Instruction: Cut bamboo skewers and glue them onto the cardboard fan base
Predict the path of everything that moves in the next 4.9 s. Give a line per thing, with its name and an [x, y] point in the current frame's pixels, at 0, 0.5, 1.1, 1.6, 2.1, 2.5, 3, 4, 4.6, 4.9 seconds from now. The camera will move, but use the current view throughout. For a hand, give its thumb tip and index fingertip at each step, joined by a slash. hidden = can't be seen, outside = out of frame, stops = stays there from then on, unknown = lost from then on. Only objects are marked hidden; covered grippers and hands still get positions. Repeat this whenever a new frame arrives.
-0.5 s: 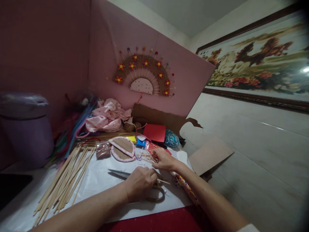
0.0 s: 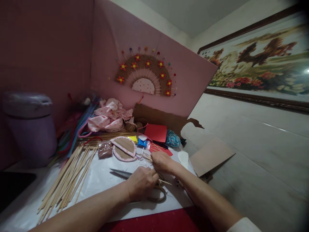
bundle of short cut bamboo skewers: [150, 159] [159, 139] [154, 144] [158, 140] [157, 145] [157, 150] [158, 150] [159, 148] [165, 138] [161, 142]
right hand: [155, 164]/[152, 161] [163, 144]/[164, 147] [157, 148]/[158, 148] [162, 145]/[162, 144] unknown

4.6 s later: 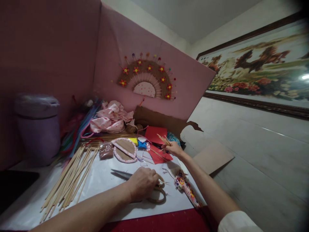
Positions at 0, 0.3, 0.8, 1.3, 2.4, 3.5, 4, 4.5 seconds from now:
bundle of short cut bamboo skewers: [165, 140] [161, 143] [153, 147] [157, 145] [156, 149] [160, 146] [148, 155] [156, 151]
right hand: [166, 149]/[162, 149] [162, 150]/[160, 149] [152, 150]/[153, 150] [162, 148]/[161, 149] [157, 154]/[159, 154] [164, 152]/[160, 152] [150, 160]/[149, 159] [159, 157]/[160, 158]

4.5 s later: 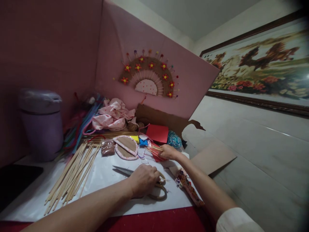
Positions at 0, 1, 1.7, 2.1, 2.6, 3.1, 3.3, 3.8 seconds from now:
bundle of short cut bamboo skewers: [157, 149] [160, 147] [164, 141] [156, 149] [157, 150] [161, 151] [162, 152] [160, 153]
single short bamboo skewer: [164, 179] [164, 180] [148, 135] [140, 147] [139, 152] [131, 156] [133, 157] [133, 159]
left hand: [157, 180]/[156, 180] [157, 181]/[156, 180] [146, 139]/[145, 147] [141, 149]/[140, 158] [139, 155]/[138, 162] [135, 151]/[137, 154] [136, 152]/[139, 156] [140, 154]/[139, 159]
right hand: [160, 154]/[161, 156] [166, 151]/[166, 151] [157, 141]/[154, 147] [150, 149]/[148, 154] [152, 150]/[148, 156] [155, 149]/[152, 157] [156, 150]/[152, 157] [154, 155]/[151, 158]

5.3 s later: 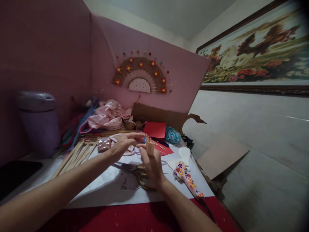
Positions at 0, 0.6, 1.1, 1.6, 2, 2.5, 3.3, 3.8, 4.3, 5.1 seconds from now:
bundle of short cut bamboo skewers: [150, 148] [132, 151] [123, 150] [124, 155] [130, 158] [131, 158] [130, 158] [133, 155] [136, 155] [129, 154]
left hand: [138, 142]/[146, 137] [136, 146]/[142, 157] [131, 150]/[134, 156] [133, 149]/[135, 157] [138, 159]/[137, 167] [138, 160]/[143, 162] [139, 159]/[143, 163] [139, 159]/[139, 168] [133, 170]/[132, 171] [129, 151]/[131, 152]
right hand: [141, 149]/[137, 151] [125, 160]/[123, 163] [143, 150]/[137, 157] [143, 150]/[137, 155] [141, 155]/[136, 143] [135, 159]/[129, 144] [136, 159]/[130, 143] [129, 156]/[131, 159] [131, 156]/[131, 162] [126, 162]/[125, 165]

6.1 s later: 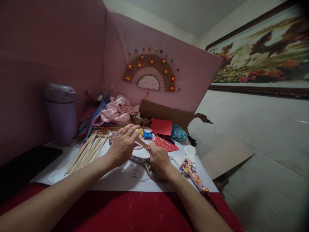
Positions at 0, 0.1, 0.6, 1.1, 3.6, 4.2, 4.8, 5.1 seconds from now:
bundle of short cut bamboo skewers: [142, 143] [143, 148] [142, 148] [152, 139] [163, 145] stops
gold-handled scissors: [148, 165] [148, 165] [148, 165] [148, 165] [148, 165] [146, 165] [162, 143] [158, 137]
left hand: [138, 142]/[142, 133] [138, 145]/[142, 142] [135, 146]/[135, 148] [141, 146]/[143, 138] [134, 152]/[135, 151] [130, 143]/[129, 148] [124, 129]/[125, 134] [126, 133]/[126, 138]
right hand: [148, 148]/[148, 151] [146, 150]/[146, 152] [149, 152]/[146, 152] [162, 146]/[160, 144] [147, 178]/[143, 170] [155, 168]/[153, 165] [171, 151]/[170, 144] [161, 141]/[164, 136]

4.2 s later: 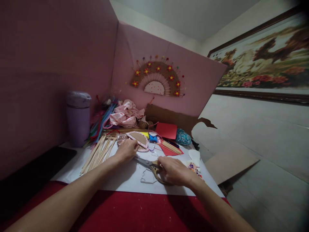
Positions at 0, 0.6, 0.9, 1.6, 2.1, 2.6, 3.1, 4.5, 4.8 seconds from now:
gold-handled scissors: [154, 168] [169, 146] [164, 141] [166, 144] stops
pink-edged cardboard semicircle: [139, 139] [139, 139] [139, 139] [138, 135] [149, 137] [144, 143] [142, 143] [142, 155] [142, 155]
left hand: [138, 145]/[137, 150] [134, 132]/[133, 137] [135, 135]/[135, 140] [133, 138]/[134, 141] unknown
right hand: [163, 171]/[160, 168] [177, 155]/[176, 148] [167, 145]/[169, 140] [141, 140]/[144, 137] [153, 141]/[155, 144] [156, 140]/[151, 147] [150, 144]/[150, 150] [146, 148]/[149, 156] [146, 149]/[148, 156]

